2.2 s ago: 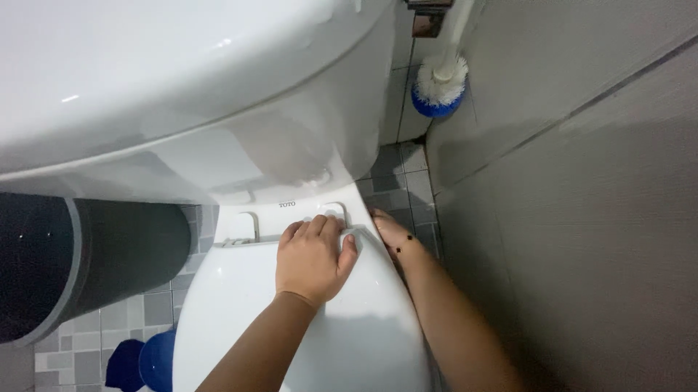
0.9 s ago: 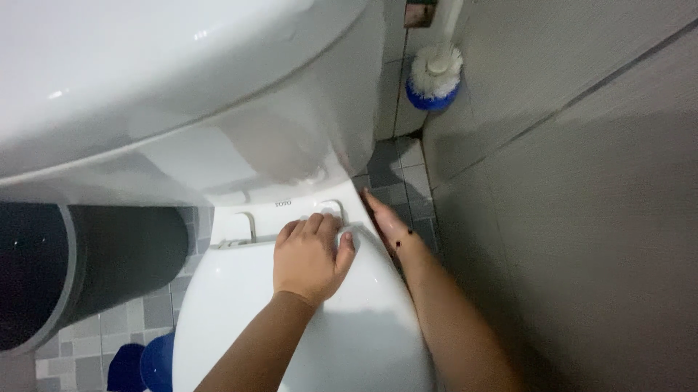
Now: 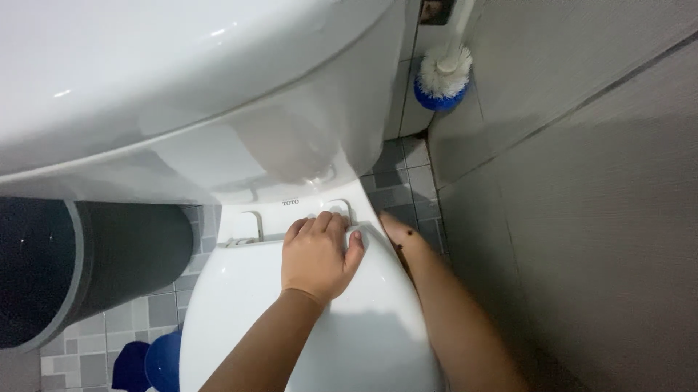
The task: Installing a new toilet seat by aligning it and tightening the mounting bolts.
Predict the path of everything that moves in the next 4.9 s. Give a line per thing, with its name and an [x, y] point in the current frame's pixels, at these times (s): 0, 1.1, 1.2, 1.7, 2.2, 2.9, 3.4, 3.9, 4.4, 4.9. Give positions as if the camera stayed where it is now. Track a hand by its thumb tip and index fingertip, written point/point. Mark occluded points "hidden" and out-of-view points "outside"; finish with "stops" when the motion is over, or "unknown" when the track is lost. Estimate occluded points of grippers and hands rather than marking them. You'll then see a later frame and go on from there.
left hand: [354, 233]/[344, 227] [354, 234]/[343, 226] [354, 233]/[344, 228] [353, 234]/[338, 198] [354, 235]/[335, 194] [352, 234]/[344, 219] stops
right hand: [363, 214]/[357, 224] [361, 199]/[357, 210] [364, 193]/[347, 209] [357, 211]/[350, 224] [365, 213]/[355, 213] [367, 217]/[359, 222] [360, 216]/[353, 220] [360, 212]/[349, 218] [361, 216]/[351, 219] [363, 217]/[354, 217]

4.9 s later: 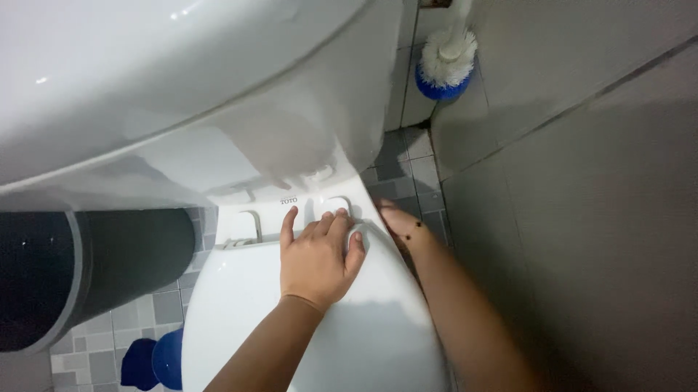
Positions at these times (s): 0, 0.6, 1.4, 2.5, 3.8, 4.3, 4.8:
white plastic mounting bolt: hidden hidden hidden outside hidden [285, 190] hidden
left hand: [353, 235]/[343, 215] [354, 237]/[345, 215] [329, 214]/[331, 209] [336, 233]/[329, 230] outside [52, 306]/[54, 254] [207, 253]/[216, 234]
right hand: [367, 209]/[358, 208] [369, 208]/[359, 213] [375, 215]/[375, 216] [360, 229]/[376, 214] outside [127, 288]/[119, 253] [293, 237]/[298, 239]

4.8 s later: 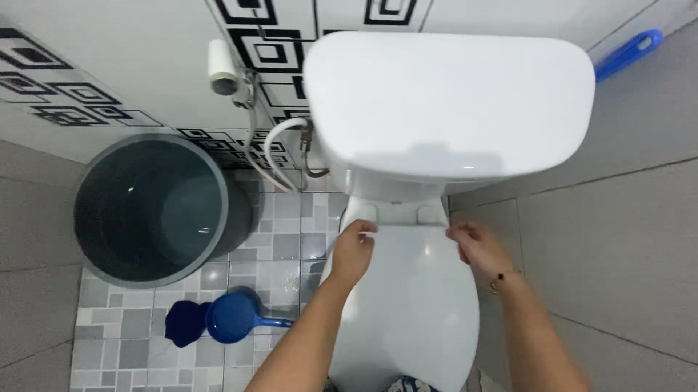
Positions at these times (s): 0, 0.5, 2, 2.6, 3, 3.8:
left hand: [368, 239]/[374, 228] [412, 245]/[419, 232] [438, 241]/[433, 229] [455, 232]/[442, 220] [452, 223]/[442, 213] [349, 243]/[340, 232]
right hand: [445, 237]/[443, 238] [483, 237]/[476, 233] [444, 216]/[443, 213] [431, 206]/[428, 204] [434, 206]/[431, 204] [403, 250]/[394, 251]

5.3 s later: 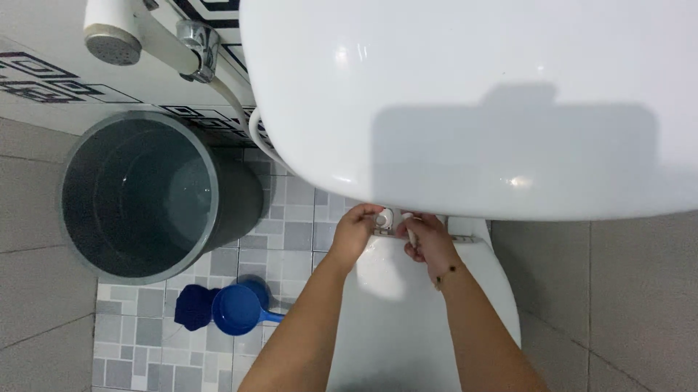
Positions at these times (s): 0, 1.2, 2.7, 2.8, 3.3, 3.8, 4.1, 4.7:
white plastic mounting bolt: [411, 231] [382, 215] [376, 204] stops
small white plastic nut: hidden hidden [374, 230] [361, 232] [306, 259] hidden hidden hidden
white hinge cover cap: [384, 211] [363, 190] stops
left hand: [371, 222]/[382, 211] [375, 222]/[382, 210] [358, 240]/[366, 230] [353, 239]/[360, 230] [295, 261]/[304, 251] unknown
right hand: [409, 221]/[398, 220] [381, 217]/[388, 214] [374, 233]/[378, 227] [359, 238]/[363, 227] [314, 275]/[313, 253] unknown

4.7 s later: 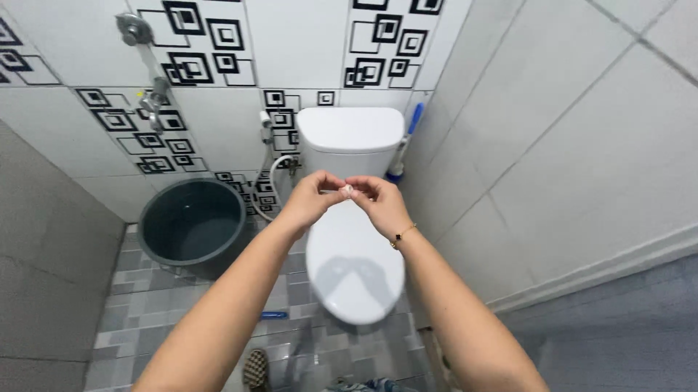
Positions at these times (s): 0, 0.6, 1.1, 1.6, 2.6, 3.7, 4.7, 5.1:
small white plastic nut: [348, 191] [287, 179] [306, 212] [326, 219] hidden hidden hidden hidden
left hand: [349, 191]/[342, 188] [288, 179]/[287, 177] [306, 214]/[306, 209] [324, 219]/[326, 218] [340, 232]/[345, 233] [344, 225]/[353, 229] stops
right hand: [351, 192]/[348, 183] [283, 179]/[288, 174] [309, 210]/[310, 205] [340, 214]/[343, 197] [340, 219]/[349, 201] [341, 219]/[349, 203] [341, 219]/[348, 207] [342, 221]/[347, 211]

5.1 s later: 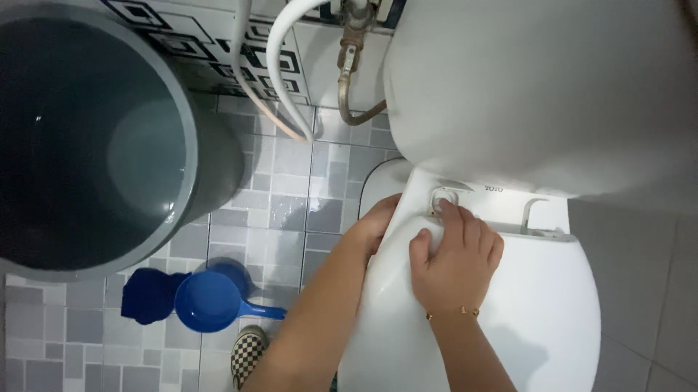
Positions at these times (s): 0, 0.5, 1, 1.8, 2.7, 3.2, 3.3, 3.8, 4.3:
left hand: [416, 200]/[427, 201] [419, 203]/[429, 205] [425, 205]/[434, 207] [426, 198]/[440, 199] [426, 208]/[434, 213] [416, 194]/[432, 199] [416, 189]/[433, 195] [417, 181]/[434, 188] [415, 176]/[434, 179]
right hand: [426, 232]/[445, 203] [438, 230]/[444, 214] [443, 230]/[446, 216] [446, 227]/[448, 216] [445, 231]/[446, 215] [435, 210]/[434, 199] [428, 220]/[430, 211] [446, 208]/[448, 205] [466, 207]/[468, 203]

